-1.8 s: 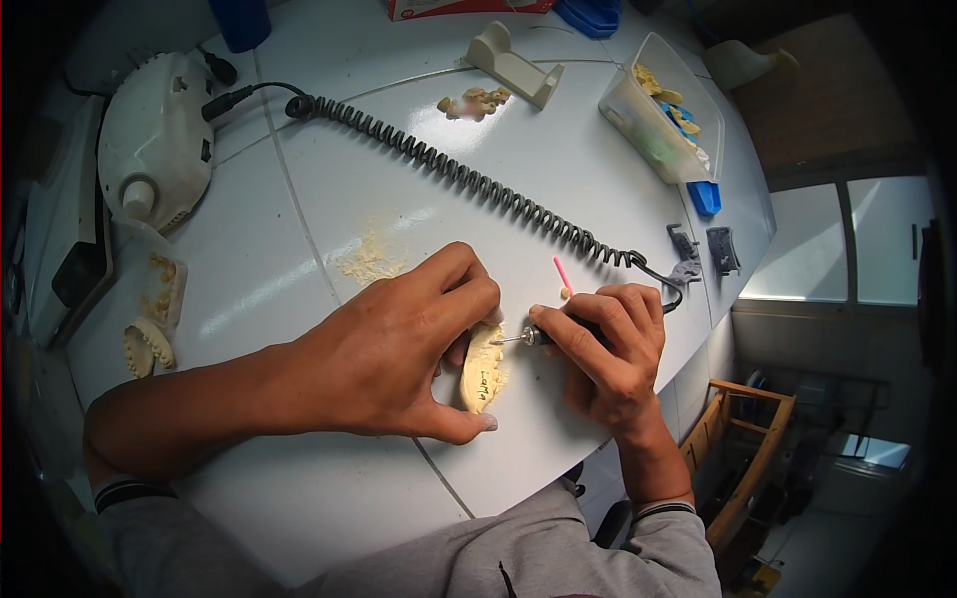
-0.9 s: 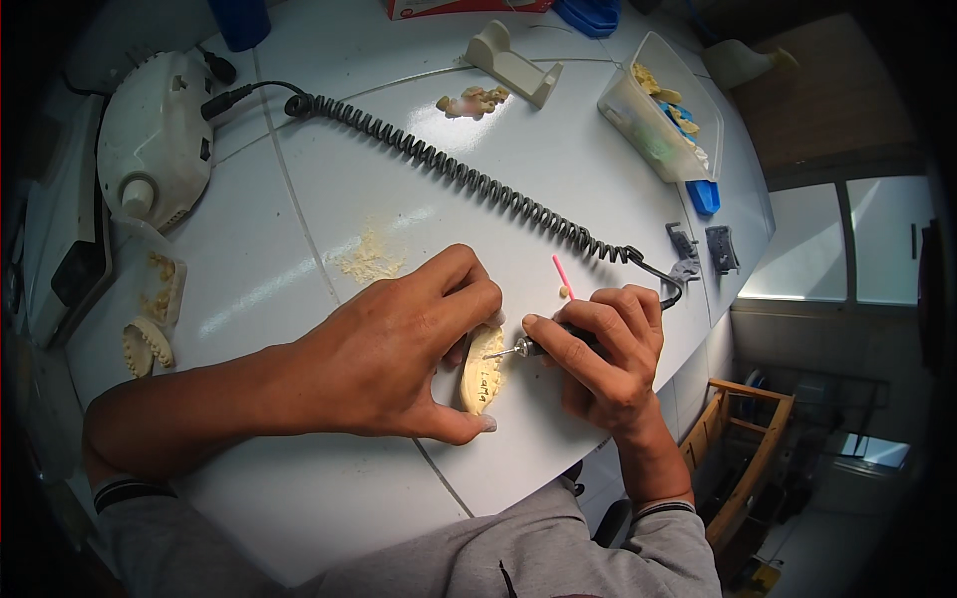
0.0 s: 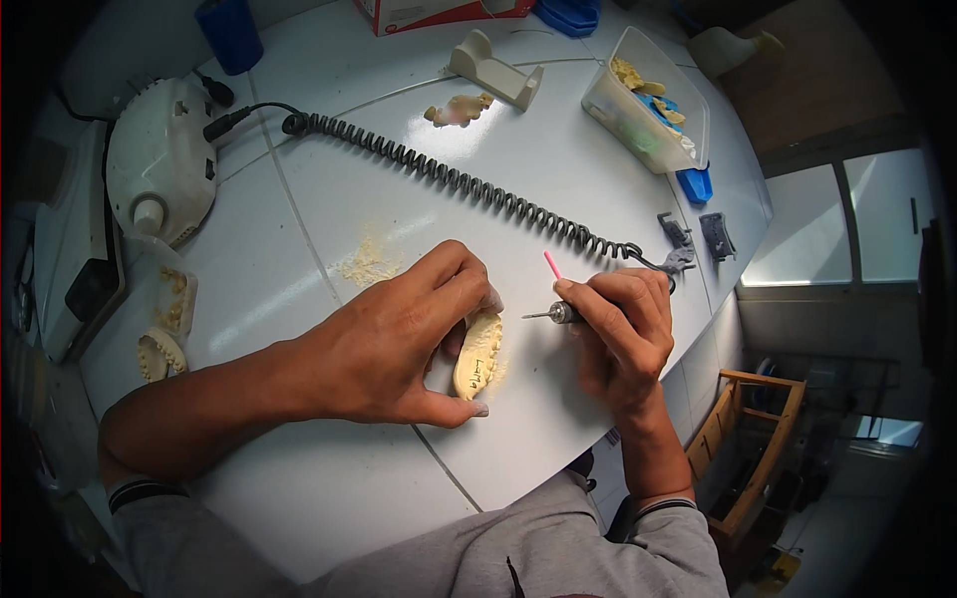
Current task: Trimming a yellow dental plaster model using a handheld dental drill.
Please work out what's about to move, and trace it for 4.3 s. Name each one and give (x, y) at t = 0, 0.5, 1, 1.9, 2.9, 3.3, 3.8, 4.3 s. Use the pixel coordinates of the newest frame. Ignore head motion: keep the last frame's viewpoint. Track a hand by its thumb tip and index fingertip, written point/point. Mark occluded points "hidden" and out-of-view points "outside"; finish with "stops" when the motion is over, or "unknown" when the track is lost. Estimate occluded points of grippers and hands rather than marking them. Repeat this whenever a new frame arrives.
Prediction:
yellow dental plaster model: (478, 354) (464, 299) (443, 269) (456, 259) (512, 308) (517, 300) stops
dental drill handpiece with coiled cord: (591, 309) (591, 285) (579, 272) (589, 289) (569, 361) stops
left hand: (467, 411)/(484, 312) (459, 355)/(496, 250) (434, 308)/(464, 244) (432, 263)/(449, 216) (429, 246)/(452, 219) (436, 249)/(450, 228) (444, 293)/(456, 254) (448, 289)/(455, 286)
right hand: (562, 323)/(560, 282) (577, 289)/(584, 263) (566, 280)/(571, 254) (557, 296)/(579, 266) (524, 335)/(557, 312) (528, 328)/(562, 307) stops

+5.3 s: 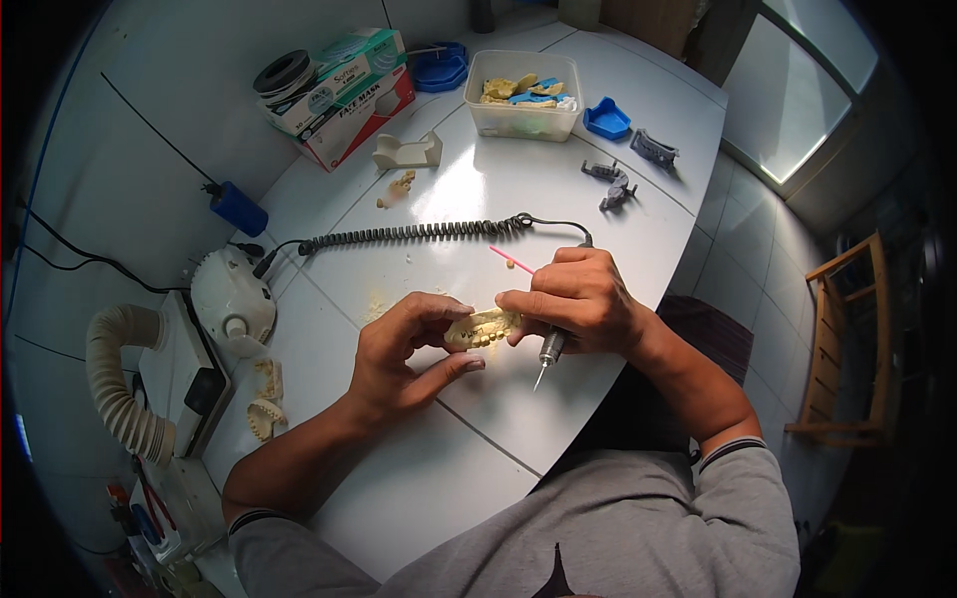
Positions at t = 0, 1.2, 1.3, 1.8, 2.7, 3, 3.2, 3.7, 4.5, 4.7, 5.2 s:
yellow dental plaster model: (481, 329) (482, 363) (483, 363) stops
dental drill handpiece with coiled cord: (556, 338) (545, 327) (544, 320) (546, 311) (539, 308) stops
left hand: (477, 368)/(464, 308) (505, 407)/(476, 325) (505, 405)/(473, 326) (509, 404)/(463, 340) (499, 397)/(463, 343) unknown
right hand: (509, 340)/(502, 302) (509, 347)/(521, 302) (511, 346)/(523, 299) (523, 341)/(513, 316) (531, 330)/(500, 320) stops

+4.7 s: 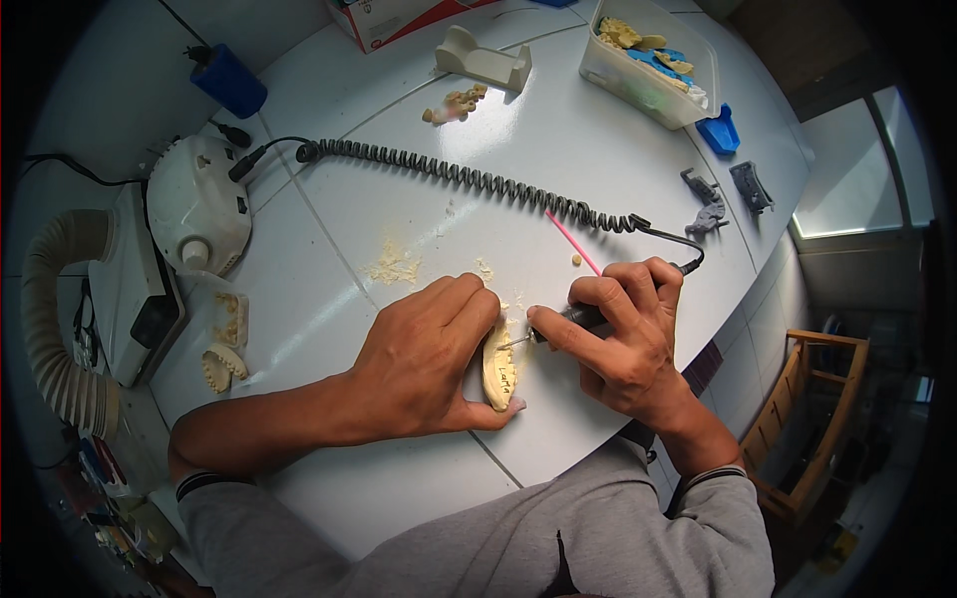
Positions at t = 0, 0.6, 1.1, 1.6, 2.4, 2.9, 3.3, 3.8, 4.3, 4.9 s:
yellow dental plaster model: (498, 366) (498, 367) (500, 367) (499, 367) (498, 366) (498, 366) (498, 366) (498, 365) (507, 324) (508, 317)
dental drill handpiece with coiled cord: (582, 315) (580, 318) (582, 318) (582, 317) (585, 314) (580, 316) (581, 317) (580, 318) (609, 306) (621, 299)
right hand: (565, 335)/(536, 316) (568, 339)/(536, 318) (567, 339)/(536, 318) (568, 336)/(538, 318) (571, 329)/(539, 313) (569, 332)/(535, 317) (554, 339)/(537, 316) (568, 334)/(534, 318) (579, 324)/(559, 300) (594, 311)/(573, 286)

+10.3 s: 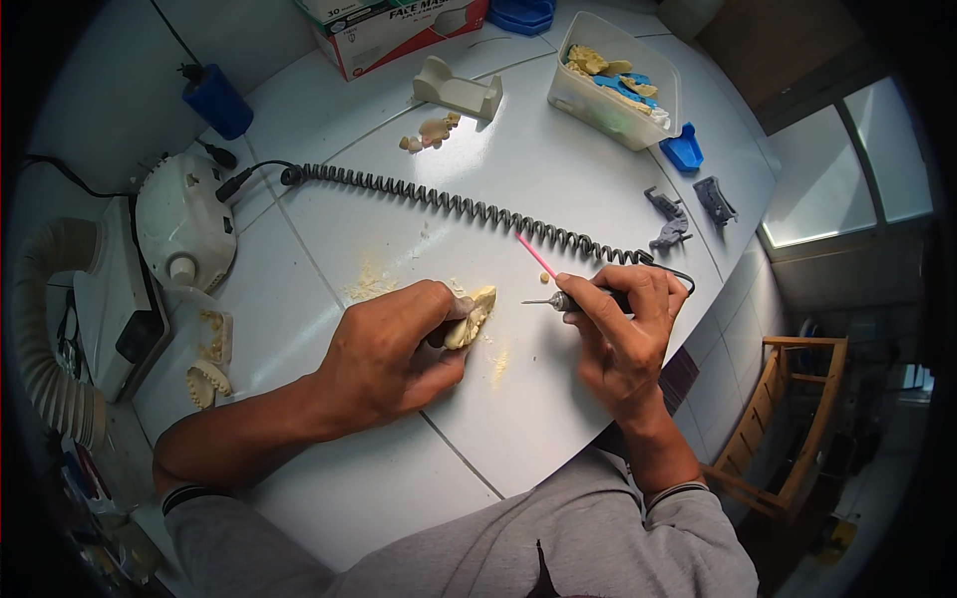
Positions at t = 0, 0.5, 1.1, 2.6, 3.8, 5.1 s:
yellow dental plaster model: (471, 317) (451, 279) (448, 272) (466, 311) (484, 322) (507, 362)
dental drill handpiece with coiled cord: (607, 300) (603, 293) (595, 293) (587, 304) (587, 366) (588, 397)
left hand: (456, 353)/(458, 313) (429, 326)/(462, 303) (413, 309)/(457, 276) (452, 346)/(436, 308) (469, 354)/(458, 316) (465, 329)/(475, 381)
right hand: (563, 313)/(559, 282) (570, 300)/(573, 273) (564, 303)/(567, 275) (552, 317)/(554, 283) (530, 343)/(546, 294) (523, 382)/(543, 337)

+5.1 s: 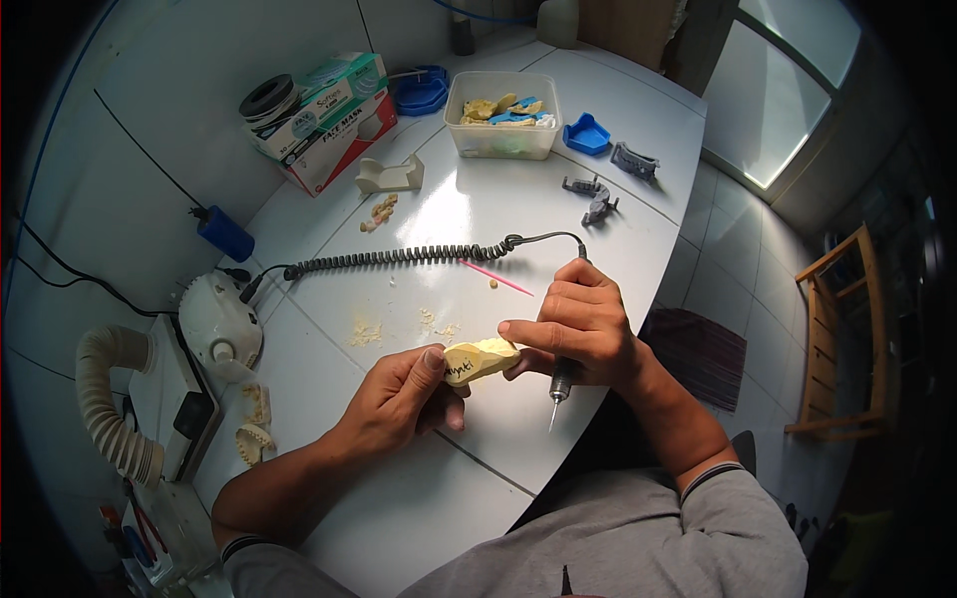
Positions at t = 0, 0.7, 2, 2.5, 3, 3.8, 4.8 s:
yellow dental plaster model: (480, 360) (476, 353) (470, 346) (468, 344) (477, 357) (472, 383) (468, 387)
dental drill handpiece with coiled cord: (565, 368) (564, 367) (559, 358) (558, 365) (550, 385) (528, 386) (542, 338)
left hand: (432, 340)/(466, 390) (432, 341)/(462, 379) (452, 377)/(443, 328) (447, 365)/(441, 317) (464, 381)/(466, 308) (473, 416)/(477, 338) (475, 424)/(460, 349)
right hand: (502, 375)/(499, 327) (499, 366)/(496, 326) (497, 353)/(500, 321) (497, 365)/(510, 337) (494, 400)/(519, 363) (490, 416)/(503, 359) (533, 352)/(503, 348)

